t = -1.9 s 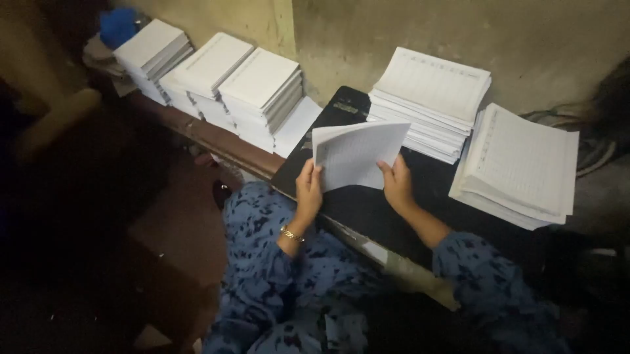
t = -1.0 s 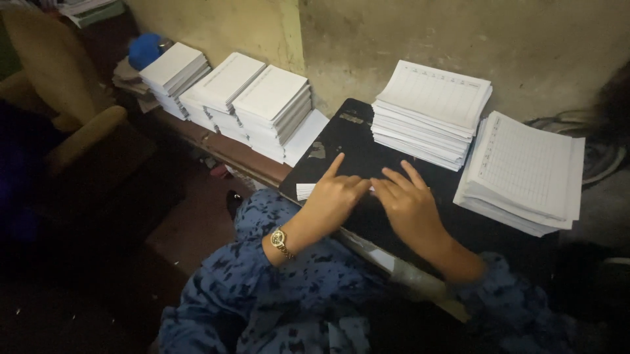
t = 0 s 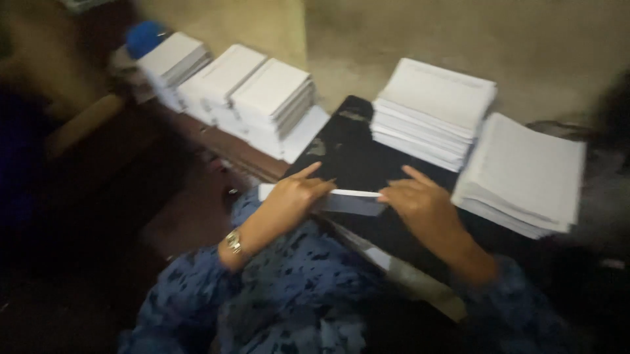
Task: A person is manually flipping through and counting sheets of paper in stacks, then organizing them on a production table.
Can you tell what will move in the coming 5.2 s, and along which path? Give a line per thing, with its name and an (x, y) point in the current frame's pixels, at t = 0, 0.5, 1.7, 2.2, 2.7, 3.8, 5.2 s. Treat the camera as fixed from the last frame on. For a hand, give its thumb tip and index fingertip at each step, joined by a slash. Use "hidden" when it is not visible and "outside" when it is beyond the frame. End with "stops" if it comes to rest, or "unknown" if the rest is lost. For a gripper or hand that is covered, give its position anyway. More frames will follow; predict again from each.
bundle of printed ledger sheets: (340, 200) (354, 204) (362, 180) (364, 197) (363, 204) (351, 260) (435, 92)
left hand: (328, 191)/(333, 191) (341, 197)/(362, 194) (325, 193)/(322, 168) (315, 188)/(323, 164) (315, 201)/(327, 193) (318, 211)/(331, 213) (353, 225)/(357, 216)
right hand: (381, 200)/(381, 195) (387, 196)/(378, 196) (410, 178)/(391, 168) (406, 180)/(404, 174) (389, 185)/(388, 175) (349, 202)/(341, 198) (505, 108)/(527, 108)

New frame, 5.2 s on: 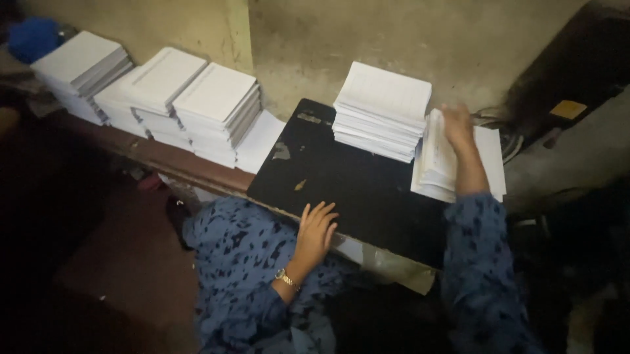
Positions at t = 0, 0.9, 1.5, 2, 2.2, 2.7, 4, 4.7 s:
bundle of printed ledger sheets: (466, 157) (362, 212) (355, 209) (356, 208) (357, 205) (356, 208) (350, 213) (346, 218)
left hand: (335, 223)/(338, 214) (329, 229)/(331, 217) (348, 256)/(332, 223) (345, 248)/(333, 220) (327, 234)/(324, 208) (323, 231)/(321, 214) (323, 235)/(319, 230) (323, 245)/(322, 235)
right hand: (445, 104)/(459, 103) (334, 251)/(327, 232) (391, 232)/(388, 209) (392, 235)/(391, 209) (395, 226)/(395, 206) (436, 181)/(435, 169) (370, 263)/(365, 255) (387, 240)/(387, 215)

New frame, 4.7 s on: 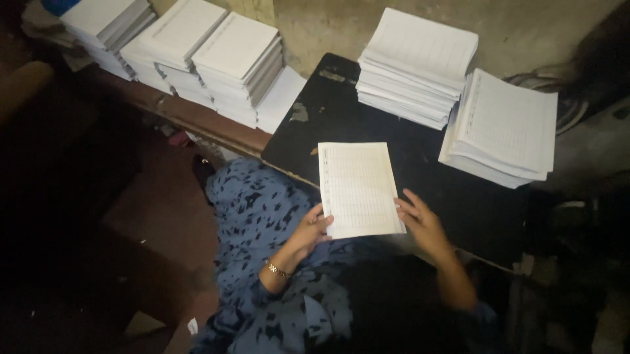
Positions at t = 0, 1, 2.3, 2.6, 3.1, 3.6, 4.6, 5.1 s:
bundle of printed ledger sheets: (360, 190) (381, 140) (367, 156) (360, 167) (359, 166) (359, 166) (347, 158) (356, 167)
left hand: (334, 215)/(335, 205) (342, 161)/(338, 143) (346, 157)/(339, 149) (343, 172)/(335, 150) (372, 202)/(376, 198) (364, 197)/(360, 192) (318, 179)/(327, 157) (338, 189)/(336, 164)
right hand: (402, 215)/(405, 189) (394, 149)/(405, 143) (387, 157)/(394, 141) (376, 164)/(381, 152) (379, 158)/(379, 155) (389, 149)/(374, 158) (421, 142)/(418, 117) (376, 169)/(382, 146)

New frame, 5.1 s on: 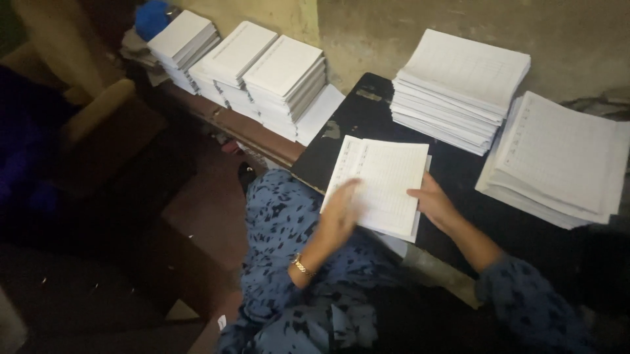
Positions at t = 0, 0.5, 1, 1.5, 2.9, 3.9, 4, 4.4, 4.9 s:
left hand: (359, 208)/(357, 183) (387, 221)/(388, 217) (381, 214)/(375, 201) (375, 212)/(365, 195) (388, 241)/(391, 217) (383, 222)/(377, 209) (380, 220)/(373, 204) (359, 217)/(373, 199) (357, 215)/(369, 198)
right hand: (406, 191)/(415, 167) (418, 173)/(410, 166) (418, 170)/(409, 167) (411, 175)/(410, 168) (416, 175)/(410, 168) (422, 167)/(404, 171) (421, 166)/(405, 172) (403, 187)/(406, 167) (456, 168)/(453, 150)

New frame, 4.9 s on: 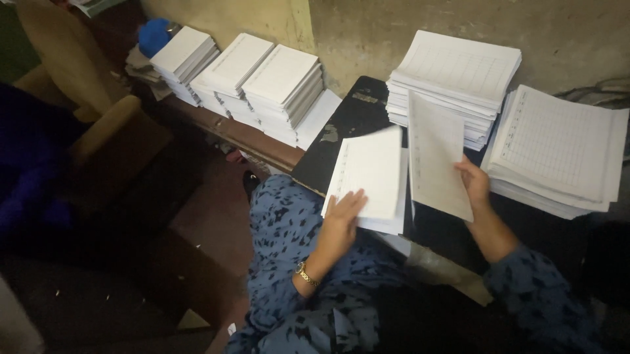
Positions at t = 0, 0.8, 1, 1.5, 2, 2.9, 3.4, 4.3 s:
left hand: (357, 217)/(368, 199) (381, 229)/(387, 219) (376, 219)/(379, 214) (376, 217)/(371, 213) (356, 211)/(365, 195) (381, 230)/(381, 207) (374, 219)/(373, 215) (352, 209)/(362, 190)
right hand: (453, 165)/(449, 148) (415, 173)/(409, 170) (418, 167)/(408, 168) (420, 165)/(408, 171) (408, 183)/(411, 169) (404, 183)/(408, 169) (417, 168)/(407, 168) (406, 190)/(408, 166)

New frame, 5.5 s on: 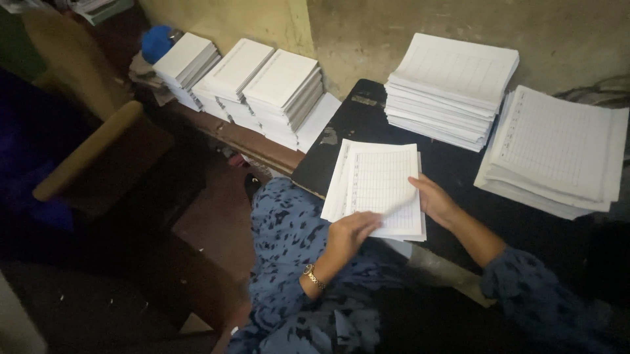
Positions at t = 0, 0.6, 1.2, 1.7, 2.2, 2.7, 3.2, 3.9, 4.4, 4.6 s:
left hand: (381, 228)/(383, 220) (372, 217)/(364, 212) (364, 222)/(372, 208) (362, 228)/(368, 208) (384, 239)/(382, 211) (370, 223)/(373, 202) (355, 207)/(353, 207) (354, 216)/(367, 206) (351, 215)/(347, 192) (385, 238)/(384, 211)
right hand: (409, 177)/(405, 169) (418, 167)/(400, 171) (403, 188)/(406, 167) (445, 170)/(441, 146) (411, 182)/(414, 163) (421, 164)/(411, 167) (405, 186)/(415, 168) (461, 157)/(460, 138) (406, 186)/(411, 165) (402, 182)/(404, 164)

